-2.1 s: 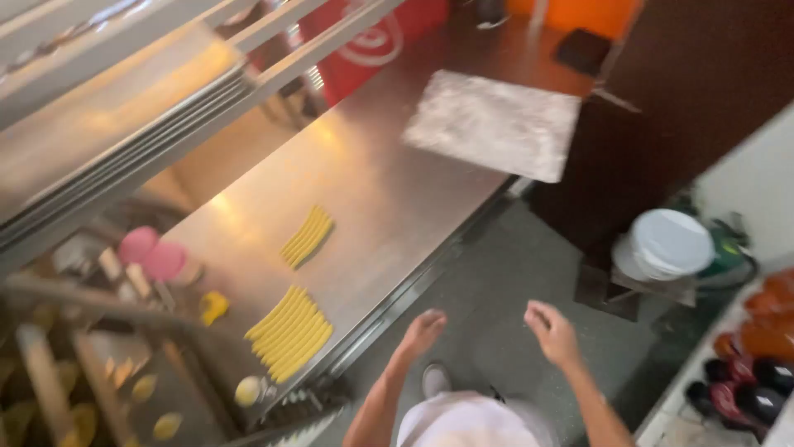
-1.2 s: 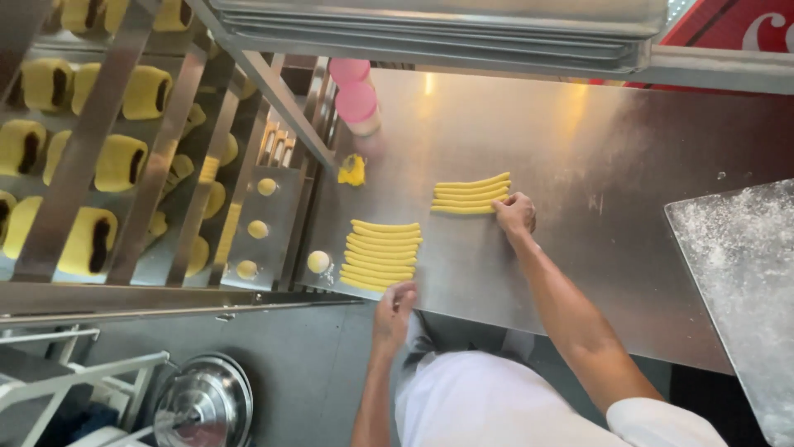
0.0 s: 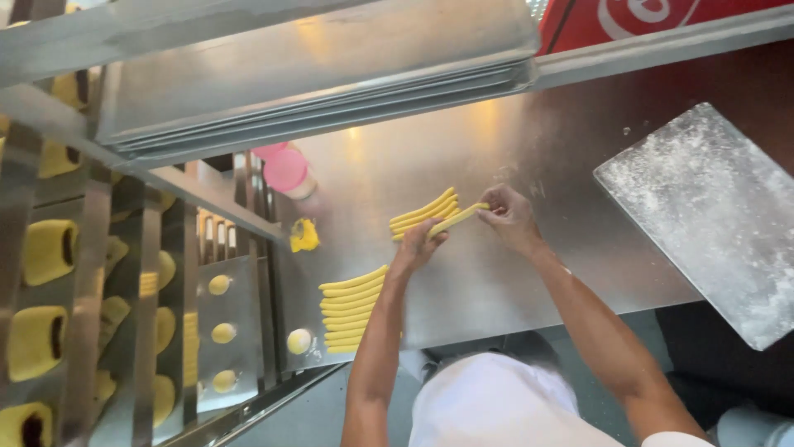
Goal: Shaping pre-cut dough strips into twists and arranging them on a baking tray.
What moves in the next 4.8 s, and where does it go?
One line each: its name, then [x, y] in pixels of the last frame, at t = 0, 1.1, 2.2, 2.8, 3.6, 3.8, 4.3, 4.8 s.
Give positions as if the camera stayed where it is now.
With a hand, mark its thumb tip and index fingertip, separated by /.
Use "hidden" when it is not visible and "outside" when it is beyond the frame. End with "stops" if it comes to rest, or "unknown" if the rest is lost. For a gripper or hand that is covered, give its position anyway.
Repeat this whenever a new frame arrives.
yellow dough strip: [457, 219] [541, 273] [536, 231] [544, 267] [567, 285] [563, 290] [541, 267] [538, 267]
left hand: [449, 236]/[445, 217] [498, 273]/[498, 266] [494, 253]/[489, 252] [490, 296]/[491, 288] [571, 313]/[573, 303] [562, 306]/[562, 299] [536, 267]/[539, 259] [526, 255]/[519, 247]
right hand: [479, 212]/[483, 201] [549, 309]/[567, 288] [545, 240]/[543, 219] [559, 276]/[578, 254] [569, 305]/[570, 287] [560, 305]/[557, 282] [543, 303]/[546, 285] [522, 266]/[518, 254]

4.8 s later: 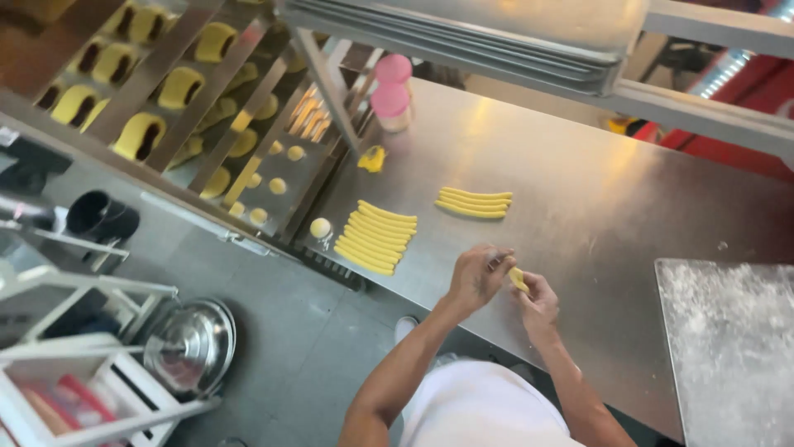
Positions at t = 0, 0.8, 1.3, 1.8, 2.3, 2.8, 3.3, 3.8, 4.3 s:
yellow dough strip: [517, 278] [532, 311] [529, 295] [519, 297] [520, 293] [539, 302] [543, 305] [532, 305] [535, 310]
left hand: [514, 262]/[513, 253] [521, 285]/[519, 282] [519, 279]/[518, 281] [523, 274]/[512, 275] [512, 274]/[512, 269] [502, 287]/[521, 276] [508, 298]/[522, 275] [516, 280]/[522, 277] [524, 287]/[529, 282]
right hand: [514, 284]/[519, 274] [556, 320]/[572, 294] [577, 310]/[572, 303] [580, 321]/[578, 320] [583, 322]/[580, 320] [571, 309]/[570, 305] [553, 330]/[557, 326] [556, 307]/[560, 296] [550, 314]/[572, 298]

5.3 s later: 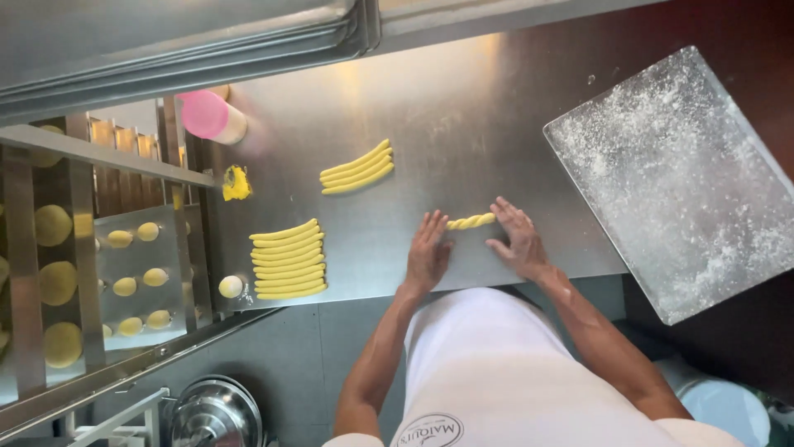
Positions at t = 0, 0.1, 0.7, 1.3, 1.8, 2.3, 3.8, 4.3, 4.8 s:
yellow dough strip: [470, 222] [469, 218] [469, 218] [469, 218] [473, 227] [476, 228] [564, 182] stops
floured metal baking tray: [677, 183] [677, 183] [678, 198] [659, 196] stops
left hand: [449, 246]/[447, 217] [438, 228]/[434, 202] [574, 117]/[563, 123] [467, 177]/[462, 159] [444, 238]/[448, 228] [441, 239]/[447, 226] [549, 168]/[556, 163] [456, 208]/[462, 191] [298, 286]/[291, 270]
right hand: [487, 242]/[492, 205] [518, 224]/[533, 194] [724, 310]/[713, 309] [647, 266]/[655, 261] [478, 243]/[478, 228] [488, 253]/[494, 227] [589, 200]/[596, 186] [523, 200]/[519, 204] [377, 169]/[392, 168]

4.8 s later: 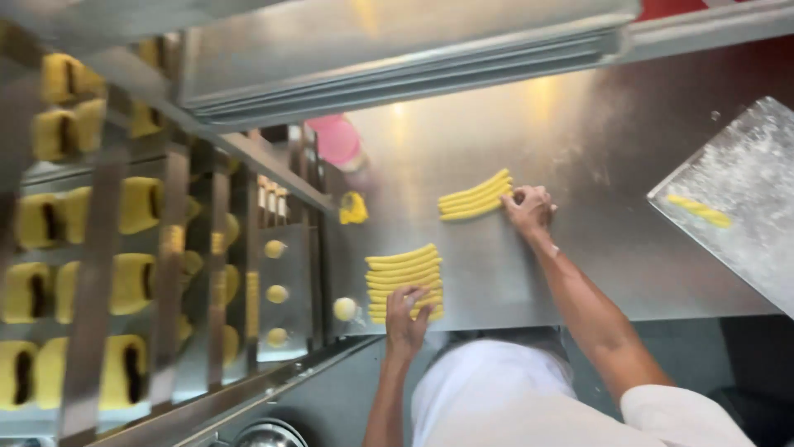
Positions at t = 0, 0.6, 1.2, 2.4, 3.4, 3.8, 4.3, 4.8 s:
yellow dough strip: [476, 211] [509, 230] [588, 212] [570, 272] [546, 241] [548, 252] [574, 284] [581, 288]
left hand: [432, 307]/[428, 290] [476, 234]/[491, 220] [595, 240]/[574, 224] [529, 282]/[526, 277] [508, 257]/[505, 252] [512, 274]/[509, 266] [521, 308]/[523, 302] [597, 336]/[601, 332]
right hand: [502, 196]/[515, 197] [550, 220]/[545, 205] [611, 207]/[602, 192] [587, 302]/[599, 280] [564, 240]/[567, 211] [560, 193]/[569, 174] [590, 320]/[622, 298] [620, 319]/[623, 320]

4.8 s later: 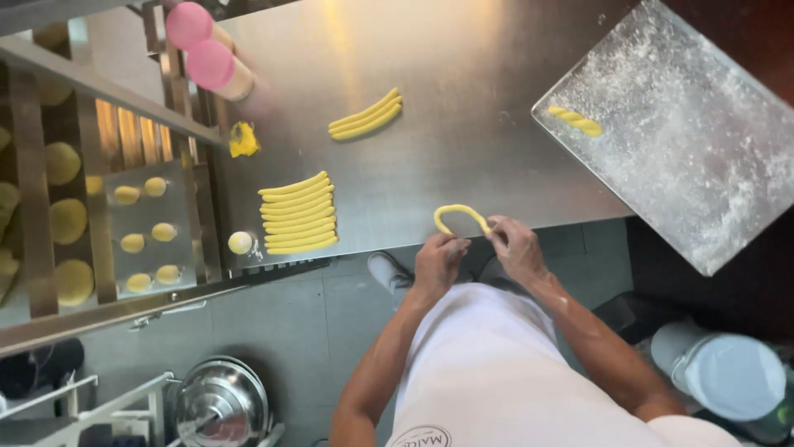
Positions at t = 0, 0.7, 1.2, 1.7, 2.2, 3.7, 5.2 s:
yellow dough strip: [458, 207] [410, 206] [391, 182] [438, 189] [434, 189] [431, 185] [440, 179]
left hand: [465, 250]/[468, 246] [417, 198]/[419, 188] [366, 168]/[361, 163] [410, 191]/[405, 194] [407, 190]/[404, 191] [399, 185]/[403, 183] [412, 186]/[414, 180]
right hand: [489, 233]/[491, 233] [439, 224]/[446, 202] [404, 191]/[409, 182] [467, 182]/[471, 169] [460, 177]/[459, 171] [490, 182]/[489, 183] [457, 187]/[458, 174]

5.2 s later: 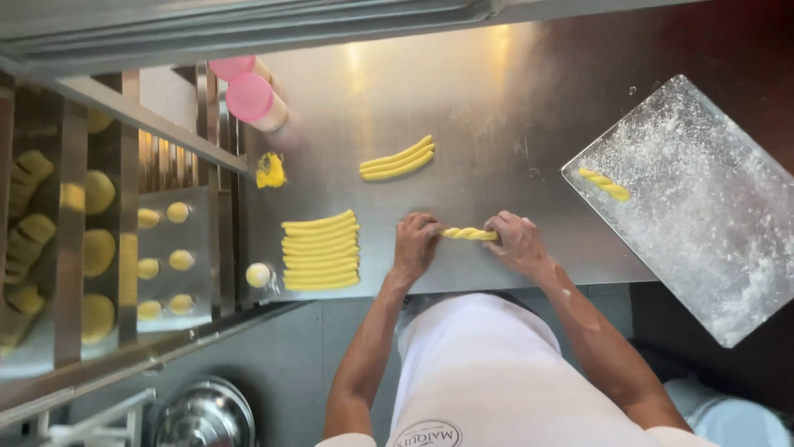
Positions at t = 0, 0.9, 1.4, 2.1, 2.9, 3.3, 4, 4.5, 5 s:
yellow dough strip: [469, 233] [462, 222] [482, 220] [489, 230] [633, 181] [641, 166] [639, 166] [636, 164] [641, 160]
left hand: [440, 237]/[443, 231] [445, 227]/[444, 224] [461, 247]/[465, 219] [458, 227]/[464, 220] [614, 174]/[622, 169] [620, 161]/[628, 155] [612, 160]/[620, 154] [612, 156]/[624, 145] [593, 153]/[600, 140]
right hand: [486, 243]/[488, 231] [476, 211]/[481, 186] [496, 250]/[496, 216] [508, 255]/[520, 230] [637, 199]/[648, 184] [649, 183]/[657, 172] [655, 186]/[660, 173] [646, 189]/[655, 176] [664, 185]/[675, 171]

